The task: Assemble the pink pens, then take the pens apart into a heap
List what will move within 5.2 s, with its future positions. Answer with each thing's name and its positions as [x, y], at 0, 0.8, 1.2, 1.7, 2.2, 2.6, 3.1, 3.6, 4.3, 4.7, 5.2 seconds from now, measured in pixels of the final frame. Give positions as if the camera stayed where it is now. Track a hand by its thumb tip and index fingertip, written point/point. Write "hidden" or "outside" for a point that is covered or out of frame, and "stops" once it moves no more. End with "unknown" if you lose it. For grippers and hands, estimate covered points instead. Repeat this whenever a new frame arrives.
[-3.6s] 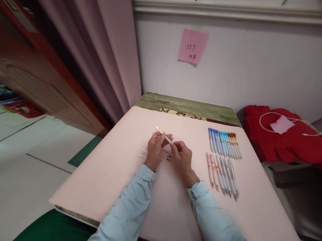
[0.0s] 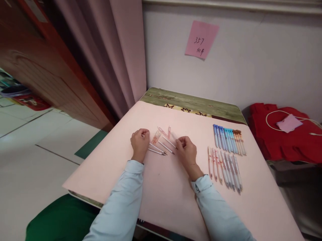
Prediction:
translucent pen grip: [174, 137] [174, 139] [174, 140] [173, 141] [175, 142] [171, 139] [167, 138] [167, 139] [167, 143] [183, 134] [187, 133]
white pen refill: hidden hidden hidden hidden hidden [163, 133] [149, 129] [154, 131] [161, 133] hidden hidden
left hand: [147, 133]/[149, 133] [152, 133]/[153, 134] [155, 132]/[154, 132] [157, 133]/[157, 134] [157, 133]/[157, 134] [169, 137]/[167, 137] [151, 128]/[149, 131] [156, 130]/[154, 133] [164, 134]/[162, 136] [157, 130]/[156, 131] [158, 129]/[158, 128]
right hand: [178, 141]/[178, 142] [178, 145]/[177, 141] [178, 145]/[177, 142] [178, 143]/[177, 142] [179, 143]/[179, 143] [173, 141]/[172, 144] [173, 143]/[170, 140] [171, 144]/[169, 141] [169, 146]/[168, 145] [181, 137]/[183, 137] [186, 135]/[187, 134]

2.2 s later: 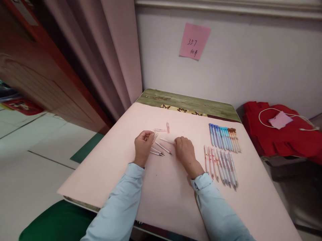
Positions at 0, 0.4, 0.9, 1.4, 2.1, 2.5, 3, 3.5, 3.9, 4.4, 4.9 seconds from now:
pen barrel with orange pattern: [152, 138] [152, 138] [152, 138] [152, 138] [152, 138] [152, 138] [152, 138] [152, 138] [152, 138] [153, 136] [151, 122]
translucent pen grip: [172, 143] [168, 139] [164, 139] [164, 140] [164, 143] [179, 134] [184, 133] [180, 134] [180, 135] [176, 135] [170, 135]
white pen refill: hidden [159, 133] [146, 131] [150, 132] [157, 133] hidden hidden hidden hidden hidden [166, 127]
left hand: [154, 134]/[153, 135] [165, 137]/[163, 138] [147, 129]/[145, 132] [152, 131]/[150, 134] [160, 135]/[159, 137] [153, 131]/[152, 132] [154, 130]/[155, 130] [147, 150]/[149, 151] [139, 146]/[141, 148] [155, 141]/[152, 142] [155, 119]/[154, 121]
right hand: [176, 143]/[176, 144] [170, 141]/[169, 144] [169, 144]/[167, 141] [168, 144]/[165, 142] [166, 147]/[165, 146] [177, 138]/[179, 137] [182, 135]/[183, 134] [179, 137]/[179, 136] [178, 138]/[179, 137] [176, 138]/[176, 137] [174, 142]/[171, 139]

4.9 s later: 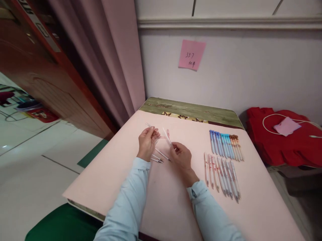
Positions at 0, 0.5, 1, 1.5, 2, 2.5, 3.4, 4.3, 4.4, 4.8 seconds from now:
pen barrel with orange pattern: [151, 129] [149, 129] [156, 132] [157, 133] [161, 133] [159, 134] [159, 132] stops
left hand: [154, 126]/[154, 128] [151, 128]/[152, 129] [159, 132]/[159, 133] [161, 133]/[160, 135] [164, 134]/[163, 137] [163, 134]/[162, 136] [165, 133]/[165, 135] [166, 135]/[166, 136] stops

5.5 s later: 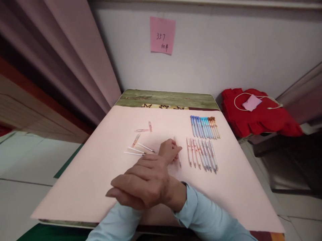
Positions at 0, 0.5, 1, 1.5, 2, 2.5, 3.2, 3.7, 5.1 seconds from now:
pen barrel with orange pattern: [176, 145] [186, 146] [187, 147] stops
translucent pen grip: [179, 161] [187, 161] [189, 161] stops
pen barrel with pink pattern: [142, 131] [142, 131] [142, 131] [142, 131] [143, 131] [114, 127] [112, 131] [121, 131] [138, 132]
white pen refill: [146, 147] [146, 147] [146, 147] [146, 147] [146, 147] [141, 148] [140, 146] [140, 146] [138, 136]
left hand: [184, 148]/[178, 147] [190, 152]/[189, 151] [170, 147]/[168, 147] [121, 136]/[120, 137] [139, 132]/[142, 132] [118, 128]/[115, 127] [108, 129]/[112, 130] [123, 128]/[125, 127] [145, 132]/[147, 134]
right hand: [105, 194]/[116, 186] [113, 185]/[120, 180] [176, 125]/[167, 127] [152, 144]/[151, 146] [154, 141]/[153, 143] [152, 144]/[152, 145] [153, 146]/[153, 145] [152, 147]/[153, 150] [152, 138]/[156, 137]

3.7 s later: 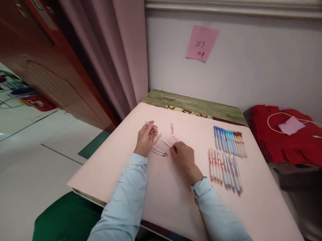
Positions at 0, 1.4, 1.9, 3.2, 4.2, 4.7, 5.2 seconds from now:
pen barrel with pink pattern: [150, 126] [166, 130] [155, 128] [151, 127] [159, 127] stops
white pen refill: [168, 144] [172, 134] [163, 128] [163, 130] hidden hidden hidden
translucent pen grip: hidden [182, 133] [184, 134] [175, 134] [172, 135] stops
left hand: [152, 123]/[153, 123] [172, 131]/[172, 134] [155, 126]/[157, 127] [156, 125]/[157, 128] [166, 128]/[165, 131] stops
right hand: [173, 148]/[173, 150] [177, 138]/[181, 138] [187, 138]/[188, 135] [182, 137]/[179, 135] [179, 137]/[177, 140] [179, 137]/[175, 144] [177, 138]/[175, 142]

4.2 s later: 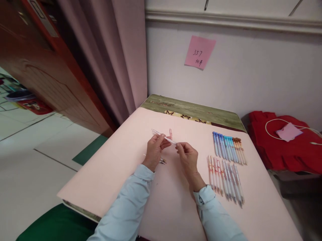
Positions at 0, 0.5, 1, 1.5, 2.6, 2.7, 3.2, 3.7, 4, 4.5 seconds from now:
pen barrel with pink pattern: [158, 134] [160, 134] [160, 133] [161, 133] hidden hidden [208, 163] [207, 164] stops
translucent pen grip: [172, 142] [172, 142] [172, 143] [172, 144] hidden hidden [209, 181] [208, 181] stops
right hand: [178, 144]/[177, 147] [178, 144]/[174, 151] [176, 145]/[174, 149] [172, 148]/[174, 146] [169, 153]/[168, 152] [157, 169]/[158, 171] [153, 186]/[153, 187] [202, 139]/[198, 140] [187, 140]/[185, 142] [163, 158]/[163, 158]

